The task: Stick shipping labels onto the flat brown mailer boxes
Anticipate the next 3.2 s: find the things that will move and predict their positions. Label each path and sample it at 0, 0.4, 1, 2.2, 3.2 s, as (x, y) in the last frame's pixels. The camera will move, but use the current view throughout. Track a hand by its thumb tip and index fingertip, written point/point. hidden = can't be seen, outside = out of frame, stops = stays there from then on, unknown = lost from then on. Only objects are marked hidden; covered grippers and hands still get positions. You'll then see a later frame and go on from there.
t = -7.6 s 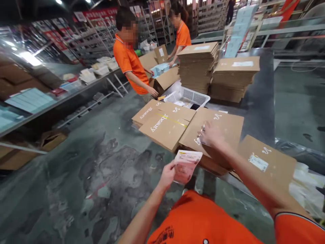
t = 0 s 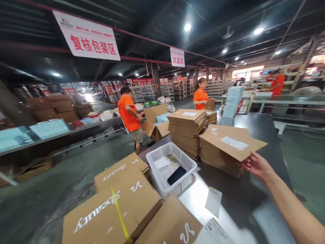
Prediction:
flat brown mailer box: (233, 142) (223, 155) (231, 158) (228, 157) (238, 144)
right hand: (246, 153)/(246, 153) (215, 175)/(219, 177) (212, 185)/(215, 185) (209, 183)/(213, 185) (216, 164)/(219, 166)

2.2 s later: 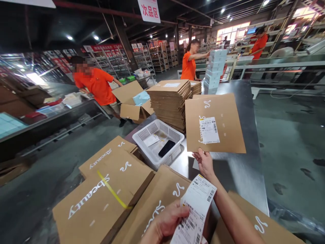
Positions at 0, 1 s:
strip of shipping labels: (194, 210) (197, 203)
flat brown mailer box: (213, 124) (223, 110)
right hand: (196, 149)/(200, 150) (201, 132)/(204, 134)

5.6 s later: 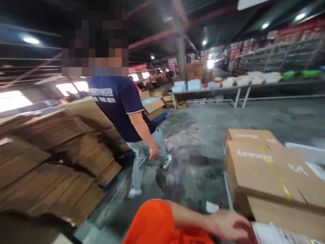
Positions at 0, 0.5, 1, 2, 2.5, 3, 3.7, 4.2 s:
strip of shipping labels: (272, 235) outside outside (246, 240) (234, 231) outside outside (246, 215)
flat brown mailer box: (289, 217) (289, 217) (289, 217) (289, 217) outside hidden hidden hidden
left hand: (245, 239)/(249, 233) outside/(260, 238) outside/(271, 236) unknown

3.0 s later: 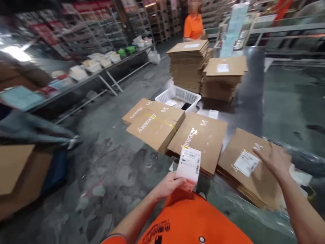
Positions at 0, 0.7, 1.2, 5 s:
strip of shipping labels: (188, 168) (183, 159) (171, 150) (190, 172)
flat brown mailer box: (254, 166) (246, 157) (246, 157) hidden
white shipping label: (246, 163) (238, 155) (238, 155) hidden
white shipping label: (190, 160) (186, 140) (184, 138) (241, 150)
left hand: (188, 179)/(193, 179) (182, 159)/(179, 164) (171, 154)/(172, 150) (191, 175)/(189, 177)
right hand: (249, 146)/(259, 141) (193, 135)/(194, 136) (188, 139)/(191, 131) (200, 132)/(201, 128)

